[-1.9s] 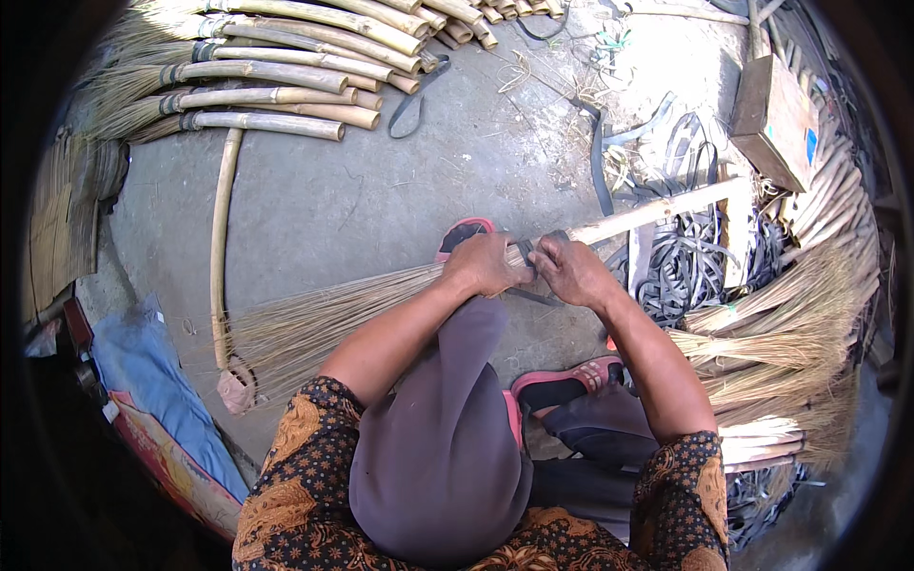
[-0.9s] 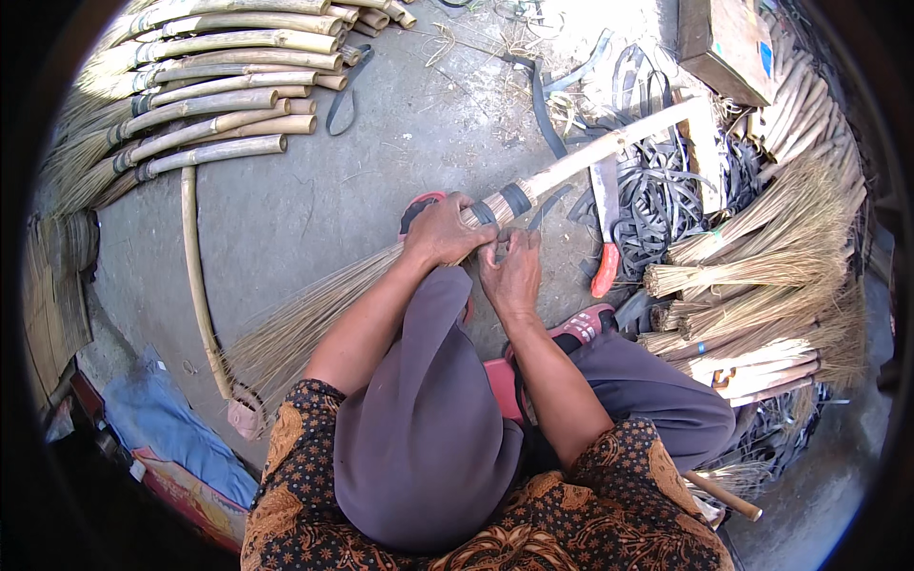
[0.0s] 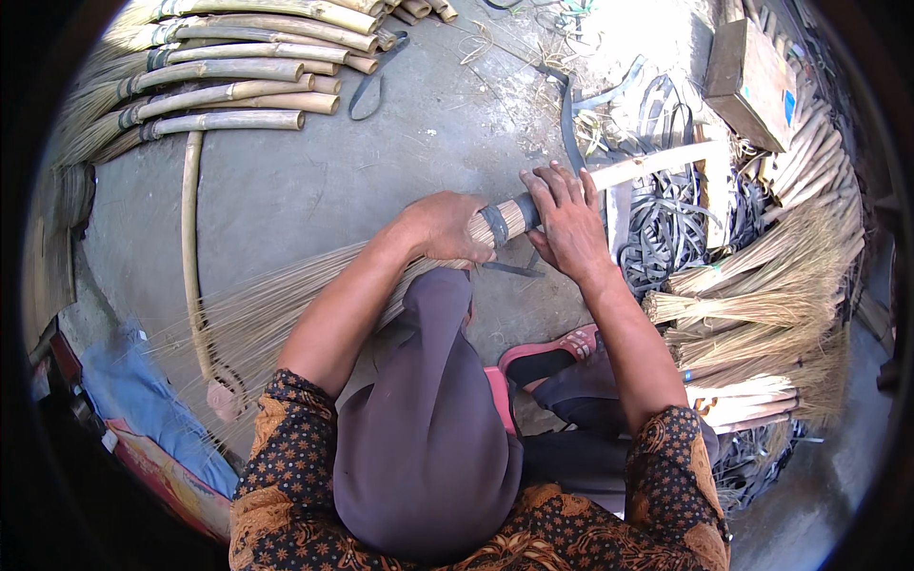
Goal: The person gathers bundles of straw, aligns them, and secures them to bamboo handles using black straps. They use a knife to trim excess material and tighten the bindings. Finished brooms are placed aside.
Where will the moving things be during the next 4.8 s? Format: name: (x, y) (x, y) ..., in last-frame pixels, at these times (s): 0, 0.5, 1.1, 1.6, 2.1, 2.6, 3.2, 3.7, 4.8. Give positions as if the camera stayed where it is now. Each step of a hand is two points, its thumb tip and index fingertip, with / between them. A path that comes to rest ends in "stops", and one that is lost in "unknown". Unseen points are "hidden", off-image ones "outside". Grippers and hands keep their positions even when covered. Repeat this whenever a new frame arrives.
straw broom with bamboo handle and two black bindings: (496, 226) (276, 134) (239, 180) (112, 181) hidden hidden hidden hidden hidden
bundle of loose straw sticks: hidden hidden hidden hidden hidden hidden hidden (638, 512) (597, 474)
left hand: (481, 257)/(478, 221) (410, 153)/(396, 148) (394, 116)/(395, 109) (135, 177)/(180, 119) (339, 87)/(344, 75) (316, 93)/(316, 101) (374, 201)/(376, 196) (614, 68)/(552, 36) (452, 123)/(419, 99)
right hand: (536, 227)/(529, 176) (448, 179)/(462, 131) (434, 207)/(431, 188) (513, 280)/(531, 267) (460, 173)/(499, 95) (606, 232)/(608, 215) (702, 366)/(709, 351) (676, 435)/(667, 422) (557, 462)/(554, 471)

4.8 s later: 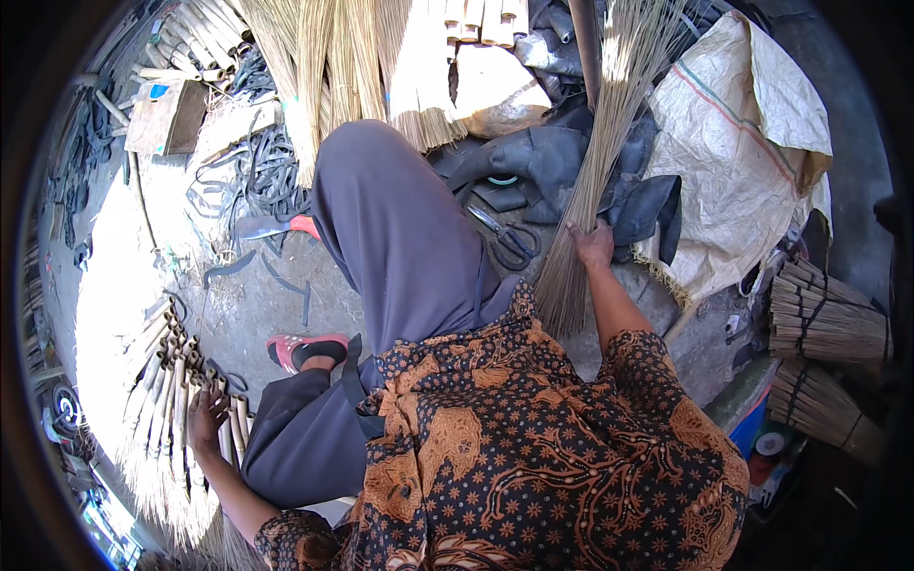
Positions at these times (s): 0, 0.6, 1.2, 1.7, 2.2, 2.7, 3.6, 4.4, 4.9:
bundle of loose straw sticks: (600, 164) (603, 157) (628, 166) (636, 154) (643, 146) (717, 101) hidden (125, 381) (148, 387)
left hand: (202, 386)/(209, 384) (201, 387)/(209, 385) (203, 387)/(210, 385) (202, 388)/(209, 385) (203, 391)/(211, 387) (201, 387)/(206, 381) (122, 316)/(94, 258) (242, 297)/(226, 283) (227, 310)/(247, 310)
right hand: (566, 224)/(593, 221) (576, 220)/(588, 221) (607, 221)/(611, 224) (600, 216)/(607, 225) (630, 203)/(635, 213) (678, 150)/(678, 168) unknown

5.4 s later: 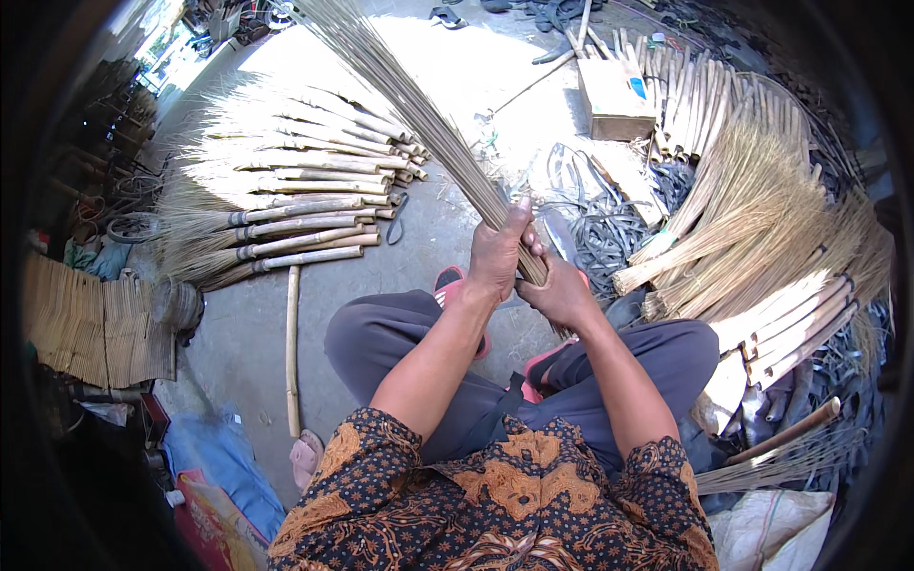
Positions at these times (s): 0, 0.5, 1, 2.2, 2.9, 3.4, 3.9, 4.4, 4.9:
bundle of loose straw sticks: (443, 143) (434, 120) (383, 129) (393, 152) (529, 124) (468, 65) (307, 101) (326, 97) (311, 108)
left hand: (529, 207)/(527, 217) (509, 185)/(510, 204) (483, 180)/(494, 207) (462, 157)/(470, 182) (584, 194)/(576, 214) (499, 129)/(498, 149) (354, 140)/(353, 159) (372, 134)/(371, 155) (360, 127)/(365, 151)
right hand: (519, 286)/(527, 264) (508, 293)/(514, 293) (528, 286)/(537, 277) (553, 227)/(581, 182) (541, 297)/(548, 292) (740, 300)/(735, 292) (741, 364)/(745, 378) (779, 342)/(772, 347) (799, 276)/(794, 272)

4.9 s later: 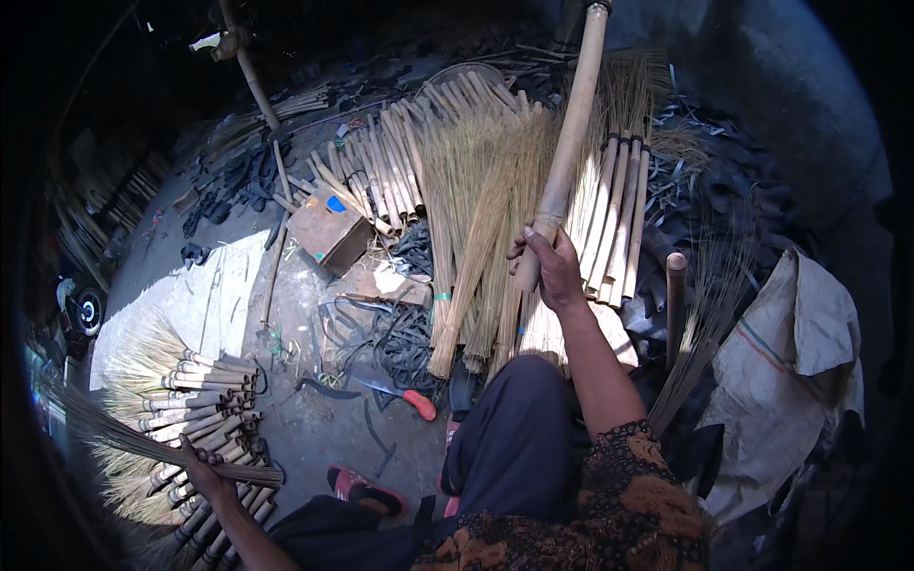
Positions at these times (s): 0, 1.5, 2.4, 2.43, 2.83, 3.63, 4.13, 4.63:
bundle of loose straw sticks: (143, 445) (226, 548) (252, 442) (253, 445) (248, 479) (256, 475) stops
bamboo handle with a thin straw tuft: (598, 11) (266, 479) (246, 477) (242, 478) (269, 471) (275, 470) stops
left hand: (176, 437)/(192, 451) (254, 510)/(268, 513) (265, 482)/(276, 463) (261, 484)/(270, 464) (266, 455)/(263, 458) (265, 457)/(261, 455) (268, 458)/(263, 455) (269, 456)/(271, 457)
right hand: (528, 227)/(529, 224) (340, 471)/(335, 451) (304, 459)/(306, 447) (303, 460)/(304, 447) (284, 464)/(284, 447) (296, 483)/(280, 468) stops

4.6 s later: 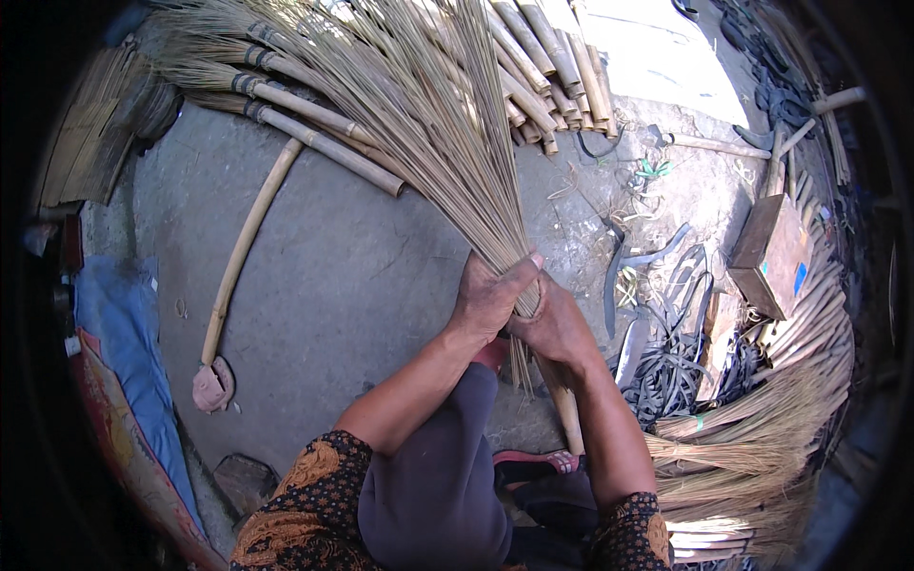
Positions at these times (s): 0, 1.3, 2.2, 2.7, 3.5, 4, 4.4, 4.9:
bundle of loose straw sticks: (478, 207) (489, 209) (503, 204) (493, 204) (460, 334) (466, 332) (475, 333) (477, 330)
bamboo handle with a thin straw tuft: (517, 293) (524, 290) (532, 285) (529, 287) (525, 354) (525, 337) (527, 332) (528, 330)
left hand: (537, 261)/(529, 251) (536, 263)/(530, 241) (550, 255)/(533, 231) (549, 254)/(529, 232) (492, 369)/(503, 332) (500, 358)/(501, 327) stops
right hand: (504, 315)/(511, 270) (513, 313)/(516, 280) (514, 318)/(513, 283) (507, 312)/(515, 277) (542, 364)/(543, 351) (564, 358)/(582, 328) (622, 411)/(624, 409) (604, 423)/(608, 421)

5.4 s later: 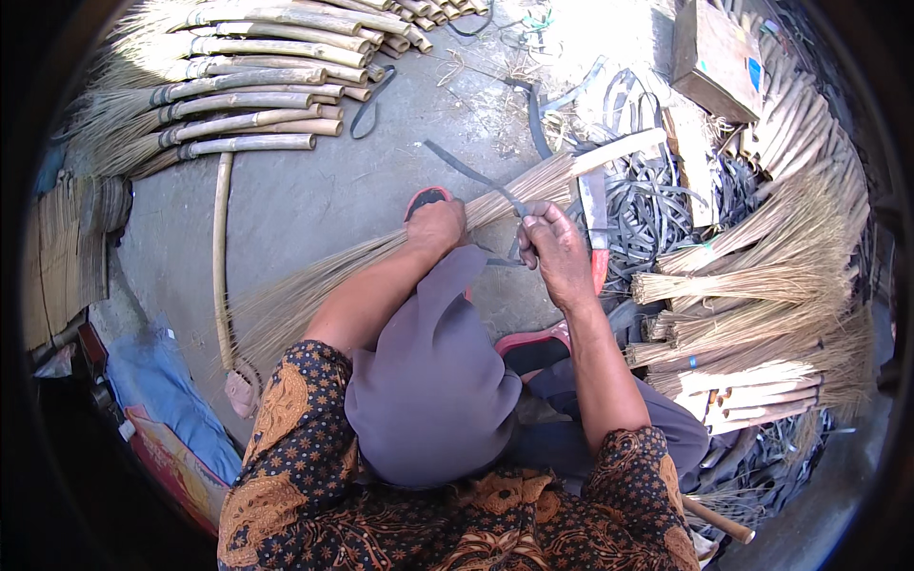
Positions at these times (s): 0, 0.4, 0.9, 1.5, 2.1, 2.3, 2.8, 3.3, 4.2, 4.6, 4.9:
bundle of loose straw sticks: (400, 243) (397, 252) (401, 252) (409, 251) (409, 248) (411, 252) (405, 261) (403, 278) (405, 266) (406, 262) (401, 261)
bamboo handle with a thin straw tuft: (474, 214) (473, 217) (472, 220) (476, 229) (472, 222) (477, 223) (485, 226) (499, 247) (494, 231) (488, 227) (485, 225)
black rubber strap: (503, 193) (489, 228) (502, 226) (491, 242) (471, 204) (468, 194) (499, 235) (520, 244) (497, 228) stops
left hand: (454, 232)/(447, 219) (457, 232)/(453, 217) (458, 226)/(461, 194) (466, 257)/(472, 233) (465, 242)/(459, 227) (466, 245)/(459, 230) (496, 244)/(470, 226) (516, 259)/(502, 262) (486, 245)/(478, 229) (490, 237)/(472, 222) (488, 233)/(471, 222)
right hand: (525, 221)/(518, 223) (502, 242)/(494, 258) (521, 230)/(516, 246) (496, 259)/(493, 266) (490, 216)/(500, 225) (467, 192)/(477, 211) (520, 262)/(512, 272) (510, 239)/(512, 240) (498, 214)/(507, 208) (518, 227)/(529, 241) (499, 240)/(498, 246)

